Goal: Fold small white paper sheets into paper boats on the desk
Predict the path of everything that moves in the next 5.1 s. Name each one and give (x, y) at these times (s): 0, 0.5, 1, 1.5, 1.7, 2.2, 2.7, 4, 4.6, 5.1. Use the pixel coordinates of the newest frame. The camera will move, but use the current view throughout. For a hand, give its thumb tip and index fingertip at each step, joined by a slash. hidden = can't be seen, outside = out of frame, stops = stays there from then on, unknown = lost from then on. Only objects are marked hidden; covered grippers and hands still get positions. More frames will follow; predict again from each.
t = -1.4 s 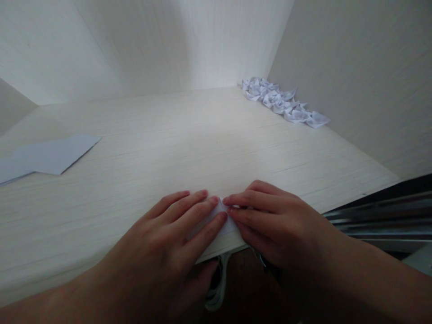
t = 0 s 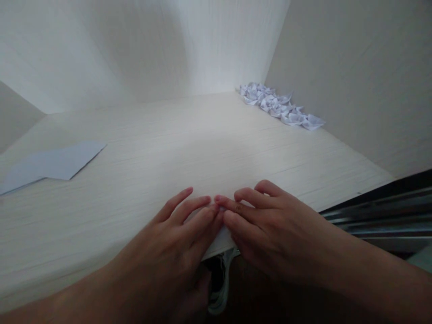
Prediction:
small folded white paper: (221, 221) (226, 218) (225, 218) (226, 219) (230, 223) (289, 201) (274, 219) (274, 232) (270, 237) (269, 225)
left hand: (202, 258)/(230, 219) (218, 268)/(228, 219) (222, 203)/(216, 202) (225, 219)/(212, 208) (229, 225)/(215, 211) (307, 236)/(268, 207) (311, 252)/(285, 230) (306, 262)/(278, 249) (306, 258)/(281, 246) (309, 258)/(276, 242)
right hand: (232, 236)/(225, 222) (260, 246)/(249, 229) (256, 256)/(246, 220) (257, 255)/(249, 227) (260, 257)/(249, 230) (289, 216)/(282, 180) (279, 219)/(261, 204) (272, 236)/(249, 215) (279, 243)/(252, 233) (268, 231)/(265, 223)

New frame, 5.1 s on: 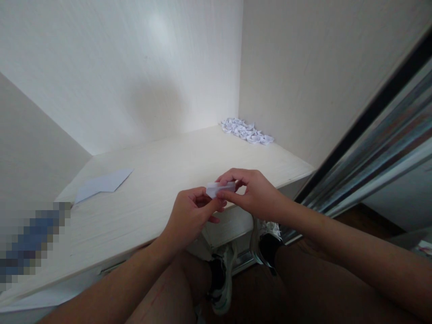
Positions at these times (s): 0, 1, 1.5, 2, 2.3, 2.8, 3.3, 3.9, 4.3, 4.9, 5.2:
small folded white paper: (218, 189) (217, 187) (219, 190) (218, 190) (220, 189) (217, 181) (215, 183) (212, 186) (209, 187) (213, 188) (213, 187)
left hand: (230, 196)/(225, 200) (225, 196)/(224, 192) (224, 188)/(220, 194) (221, 187)/(217, 193) (219, 187)/(214, 192) (211, 182)/(208, 188) (217, 191)/(213, 188) (215, 190)/(214, 184) (216, 188)/(210, 182) (218, 190)/(214, 186) (218, 190)/(215, 184)
right hand: (218, 192)/(217, 189) (219, 190)/(220, 171) (217, 192)/(221, 184) (222, 191)/(223, 186) (226, 191)/(228, 183) (226, 183)/(231, 177) (219, 185)/(220, 179) (216, 186)/(209, 183) (216, 187)/(208, 187) (212, 189)/(216, 187) (211, 190)/(215, 182)

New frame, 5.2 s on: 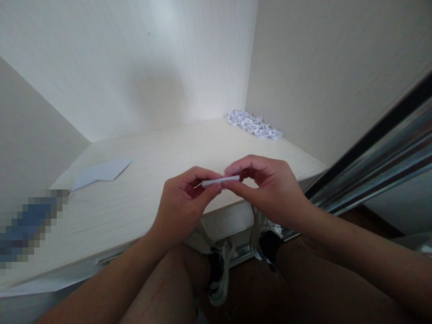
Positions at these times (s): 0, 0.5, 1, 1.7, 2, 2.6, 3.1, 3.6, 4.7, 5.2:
small folded white paper: (221, 181) (219, 179) (220, 179) (224, 178) (224, 180) (225, 188) (227, 190) (227, 196) (220, 190) (222, 188)
left hand: (226, 185)/(223, 179) (223, 182)/(223, 179) (226, 182)/(225, 178) (226, 183)/(224, 181) (228, 182)/(225, 182) (230, 188)/(229, 186) (230, 187)/(228, 190) (228, 190)/(228, 194) (217, 185)/(215, 182) (219, 182)/(220, 179)
right hand: (219, 184)/(224, 176) (225, 178)/(226, 177) (224, 175)/(228, 170) (221, 177)/(226, 176) (222, 175)/(226, 179) (229, 179)/(231, 189) (228, 181)/(231, 190) (229, 188)/(229, 198) (238, 187)/(238, 177) (220, 194)/(219, 187)

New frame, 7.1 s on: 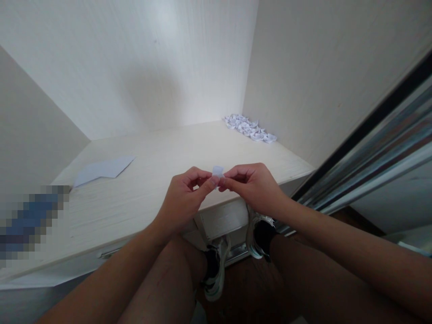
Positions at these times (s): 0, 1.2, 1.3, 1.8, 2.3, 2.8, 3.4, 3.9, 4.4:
small folded white paper: (217, 175) (209, 181) (210, 181) (214, 182) (219, 186) (222, 188) (228, 188) (229, 191) (232, 204)
left hand: (219, 177)/(219, 183) (219, 182)/(210, 174) (218, 183)/(210, 174) (222, 190)/(218, 175) (222, 195)/(224, 174) (222, 197)/(224, 165) (225, 202)/(225, 159) (223, 185)/(224, 182) (230, 214)/(221, 200)
right hand: (214, 179)/(218, 186) (215, 189)/(211, 180) (216, 189)/(212, 181) (217, 183)/(214, 183) (221, 188)/(215, 182) (221, 188)/(215, 181) (227, 187)/(224, 185) (229, 194)/(231, 196) (229, 213)/(223, 208)

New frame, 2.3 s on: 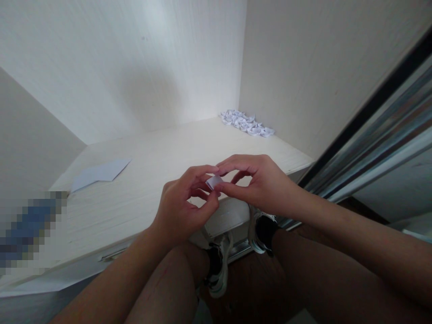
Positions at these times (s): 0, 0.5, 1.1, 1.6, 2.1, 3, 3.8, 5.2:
small folded white paper: (214, 183) (217, 185) (224, 185) (224, 187) (228, 201) (233, 205) (231, 201) (231, 191)
left hand: (218, 192)/(218, 170) (218, 194)/(218, 162) (221, 199)/(219, 155) (218, 182)/(219, 179) (226, 211)/(217, 198) (224, 205)/(223, 199) (224, 202)/(224, 195) (222, 195)/(223, 187)
right hand: (215, 185)/(210, 179) (216, 185)/(210, 178) (223, 184)/(219, 182) (224, 191)/(226, 192) (224, 210)/(219, 205) (248, 206)/(238, 205) (247, 204)/(244, 211) (245, 198)/(243, 202)

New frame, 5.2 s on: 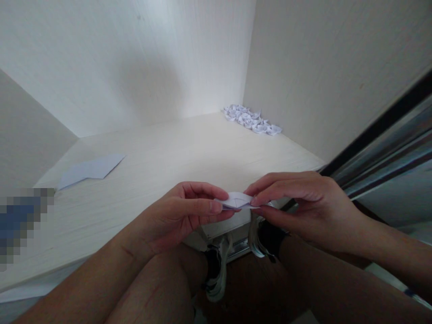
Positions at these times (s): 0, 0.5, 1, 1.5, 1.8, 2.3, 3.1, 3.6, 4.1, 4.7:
small folded white paper: (237, 201) (233, 199) (233, 197) (235, 202) (236, 207) (269, 277) (350, 291) (258, 191) (238, 188) (238, 200)
left hand: (226, 207)/(228, 196) (226, 212)/(221, 193) (220, 204)/(209, 199) (210, 209)/(211, 204) (211, 209)/(216, 207) (236, 274)/(236, 242) unknown

